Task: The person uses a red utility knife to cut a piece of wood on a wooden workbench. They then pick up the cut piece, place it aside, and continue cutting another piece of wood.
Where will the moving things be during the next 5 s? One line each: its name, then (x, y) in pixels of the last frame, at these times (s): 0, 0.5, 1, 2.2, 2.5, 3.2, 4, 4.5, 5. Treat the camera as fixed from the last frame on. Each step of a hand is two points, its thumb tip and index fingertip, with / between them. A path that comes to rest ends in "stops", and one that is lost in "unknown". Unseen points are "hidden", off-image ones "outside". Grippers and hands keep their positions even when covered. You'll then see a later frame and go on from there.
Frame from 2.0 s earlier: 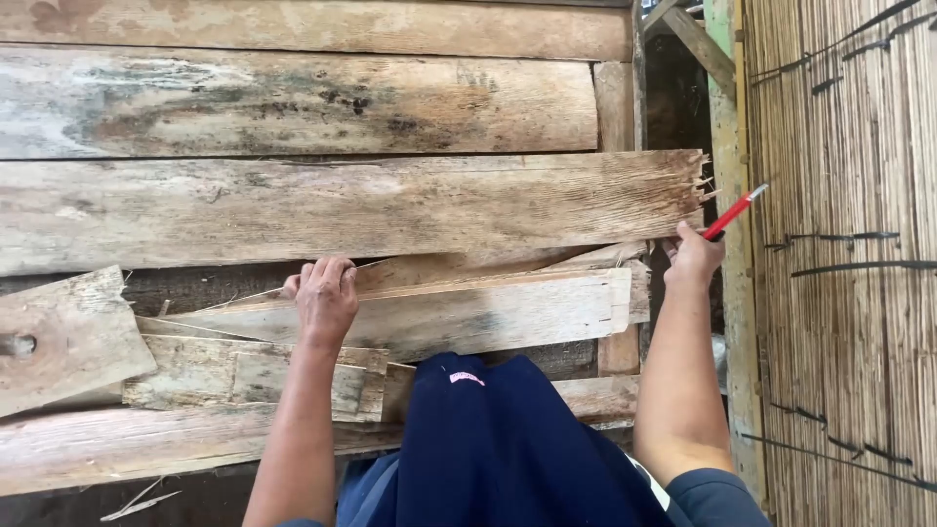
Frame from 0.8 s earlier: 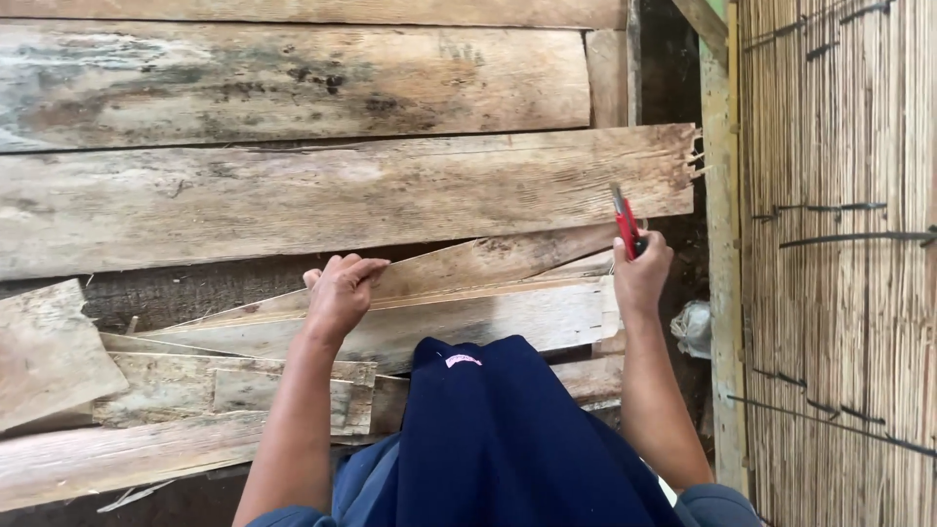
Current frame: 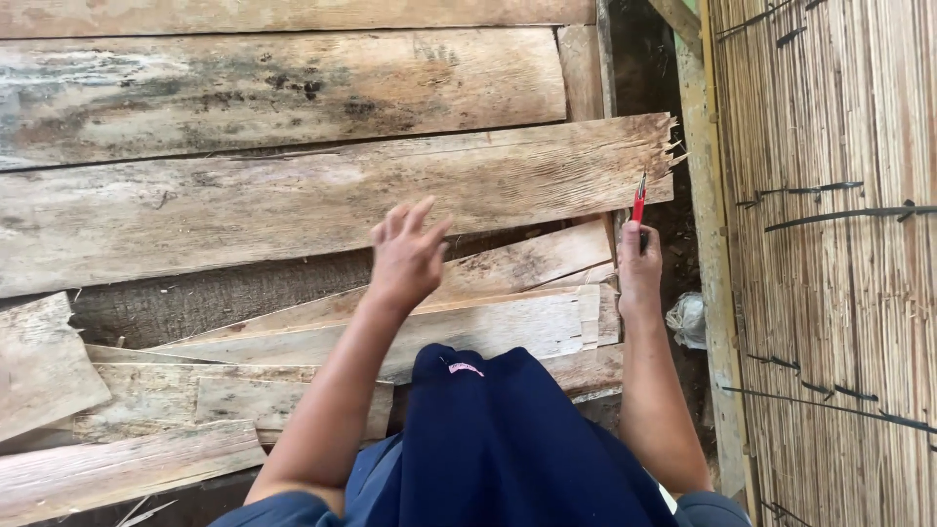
red utility knife: (638, 206) (624, 209) (576, 156) (576, 147) (575, 144) (580, 193) (590, 175) (575, 141) (582, 176)
left hand: (442, 249)/(450, 224) (575, 202)/(562, 153) (566, 212)/(560, 151) stops
right hand: (632, 220)/(626, 231) (620, 199)/(621, 200) (569, 168)/(581, 164) (570, 158)/(581, 155) (570, 155)/(579, 155) (581, 206)/(590, 208) (582, 182)/(593, 182) (571, 143)/(580, 145) (570, 152)/(577, 152)

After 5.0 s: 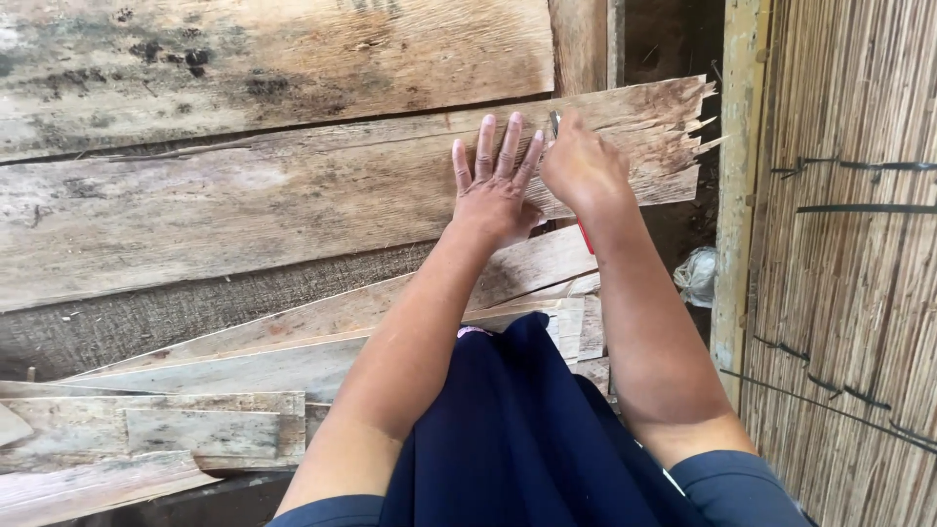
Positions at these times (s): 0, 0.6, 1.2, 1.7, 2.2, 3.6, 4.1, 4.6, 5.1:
red utility knife: (568, 176) (562, 212) (574, 189) (556, 124) (565, 185) (676, 225) (688, 174) (643, 195) (771, 299)
short veneer piece with jagged end: (638, 142) (638, 142) (638, 142) (638, 142) (638, 142) (638, 142) (616, 152) (596, 171) (709, 229)
left hand: (539, 218)/(539, 135) (538, 217)/(544, 135) (540, 213)/(543, 133) (536, 209)/(540, 133) (519, 209)/(540, 129) (543, 207)/(541, 130) (544, 223)/(536, 141) stops
right hand: (552, 146)/(564, 141) (568, 229)/(569, 222) (568, 199)/(584, 193) (551, 130)/(564, 132) (556, 156)/(562, 143) (660, 209)/(670, 211) (693, 137)/(680, 130) (597, 186)/(607, 186) (759, 257)/(777, 256)

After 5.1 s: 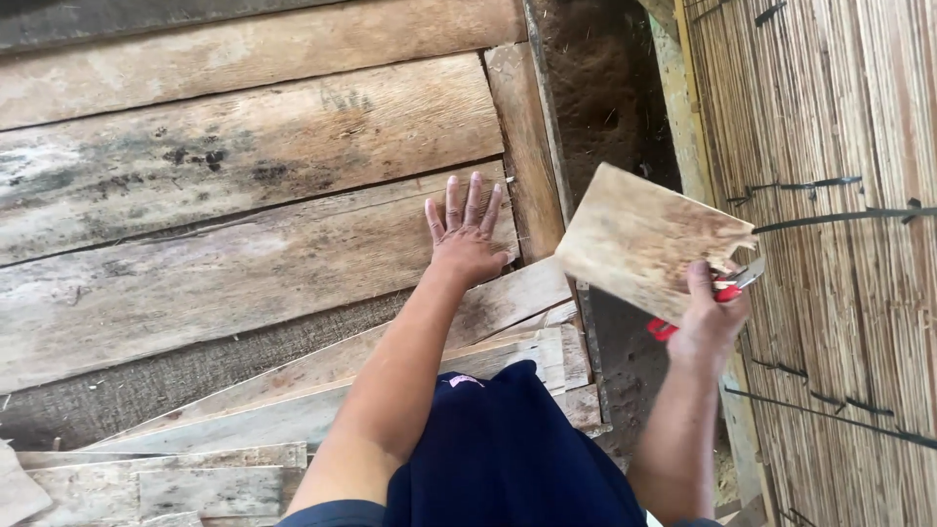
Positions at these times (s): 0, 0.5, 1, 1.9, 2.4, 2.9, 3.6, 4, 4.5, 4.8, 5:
red utility knife: (714, 297) (617, 287) (516, 191) (567, 298) (576, 286) (549, 317) (144, 438) (117, 430) (80, 350) (43, 335) (53, 333)
long wide veneer plank: (263, 271) (263, 271) (263, 271) (263, 271) (263, 271) (263, 271) (263, 271) (263, 271) (263, 271) (193, 265) (195, 266)
short veneer piece with jagged end: (651, 244) (511, 333) (511, 333) (511, 333) (518, 333) (466, 369) outside outside outside stops
left hand: (509, 258)/(499, 190) (498, 262)/(495, 194) (501, 261)/(494, 194) (491, 257)/(496, 211) (476, 344)/(453, 315) (404, 356)/(402, 341) outside outside outside outside outside
right hand: (694, 261)/(713, 260) (604, 275)/(618, 253) (504, 207)/(519, 202) (552, 319)/(565, 299) (560, 320)/(576, 297) (506, 347)/(534, 317) (43, 479)/(73, 444) (27, 467)/(56, 436) (27, 390)/(7, 358) outside outside

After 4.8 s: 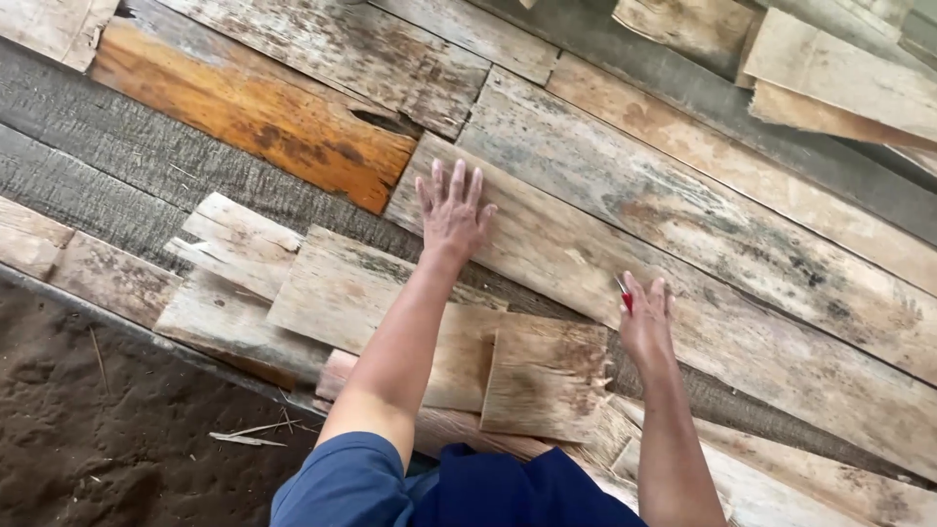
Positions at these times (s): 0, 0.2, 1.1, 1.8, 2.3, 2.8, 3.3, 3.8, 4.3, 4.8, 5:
red utility knife: (625, 297) (628, 300) (615, 377) (512, 323) (561, 314) stops
short veneer piece with jagged end: (545, 376) (545, 376) (544, 378) (423, 326) (416, 326) (425, 326) (374, 330) (284, 347) (227, 383) (376, 361) (333, 371)
short veneer sheet with knot hole: (461, 356) (461, 356) (469, 347) (360, 286) (351, 291) (338, 280) (266, 303) (142, 376) (89, 468) (209, 389) (164, 414)
pinkish veneer strip: (461, 432) (461, 432) (461, 432) (461, 432) (461, 432) (461, 432) (461, 432) (478, 432) (534, 397) (573, 441) (573, 441)
greenish stained veneer strip: hidden hidden hidden hidden hidden hidden (462, 422) (462, 422) (462, 422) (439, 471) (432, 481)
left hand: (495, 208)/(478, 172) (492, 206)/(475, 172) (456, 354)/(432, 323) (326, 280)/(300, 263) (314, 284)/(288, 264) (343, 416)/(357, 333) (335, 357)/(346, 342) (248, 407)/(271, 369) (197, 462)/(222, 408) (338, 420)/(358, 363) (297, 441)/(316, 375)
right hand: (622, 314)/(627, 278) (617, 308)/(622, 276) (576, 379)/(605, 372) (480, 343)/(507, 322) (418, 367)/(434, 307) (413, 349)/(396, 311) (574, 390)/(564, 375) (506, 466)/(518, 434) (538, 406)/(543, 369) (481, 425)/(485, 419) (496, 421)/(483, 420)

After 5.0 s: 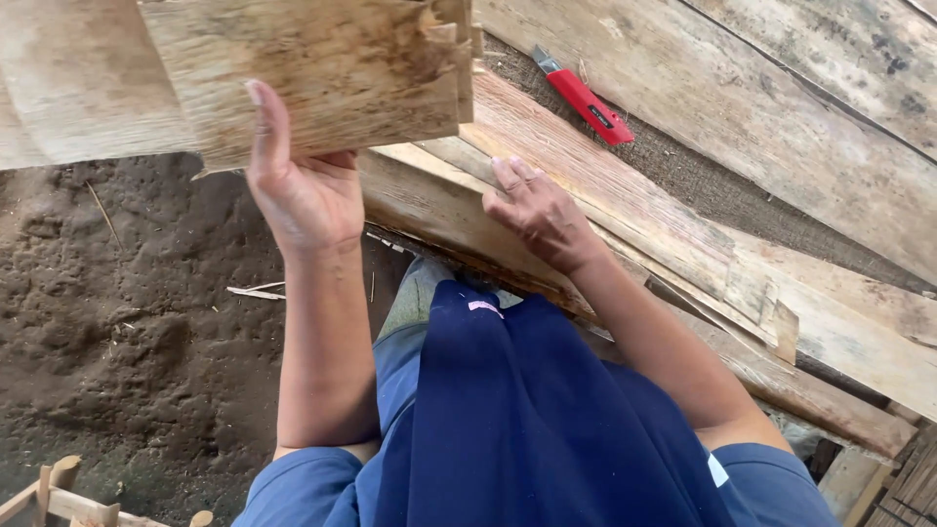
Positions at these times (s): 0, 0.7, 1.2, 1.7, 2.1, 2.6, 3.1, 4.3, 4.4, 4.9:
short veneer piece with jagged end: (310, 59) (292, 103) (344, 100) (386, 100) (382, 99) hidden hidden hidden hidden hidden
short veneer sheet with knot hole: (103, 76) (82, 140) (162, 112) (188, 103) (89, 89) hidden hidden hidden hidden hidden
greenish stained veneer strip: (436, 205) (430, 222) (456, 227) (469, 238) (558, 290) (452, 119) (413, 19) outside outside hidden
left hand: (265, 91)/(290, 61) (252, 132)/(285, 99) (309, 135)/(336, 121) (339, 141)/(325, 129) (302, 164)/(293, 109) (467, 180)/(506, 168) (415, 103)/(438, 94) outside outside (570, 69)/(582, 65)
right hand: (507, 202)/(493, 198) (474, 250)/(483, 197) (457, 251)/(456, 242) (470, 252)/(471, 246) (557, 178)/(579, 175) (457, 196)/(483, 189) (489, 219)/(498, 177) outside outside (625, 50)/(627, 45)

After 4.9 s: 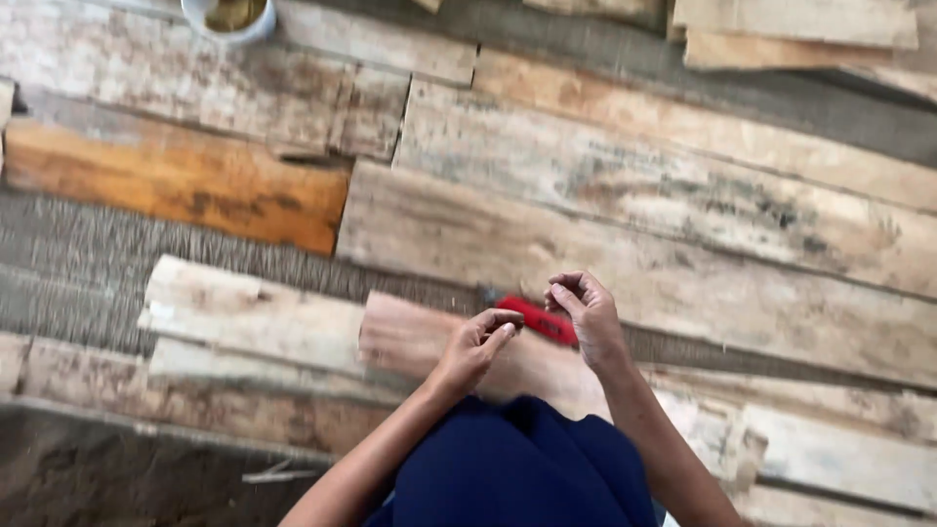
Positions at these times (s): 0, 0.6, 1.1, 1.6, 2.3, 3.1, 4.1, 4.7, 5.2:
red utility knife: (536, 318) (546, 330) (535, 347) (533, 346) (454, 328) (199, 257) outside outside outside
pinkish veneer strip: (520, 366) (520, 386) (524, 381) (520, 398) (421, 381) (157, 311) outside outside outside
bundle of pale veneer strips: (344, 344) (332, 364) (346, 360) (342, 383) (208, 369) outside outside stops
left hand: (511, 323)/(521, 312) (401, 374)/(362, 353) (413, 405)/(406, 395) (474, 412)/(462, 403) (419, 399)/(413, 381) (49, 412)/(82, 391) outside outside outside
right hand: (554, 285)/(555, 279) (543, 363)/(559, 334) (541, 381)/(555, 350) (539, 393)/(557, 359) (456, 383)/(469, 344) (218, 307)/(228, 277) outside outside outside

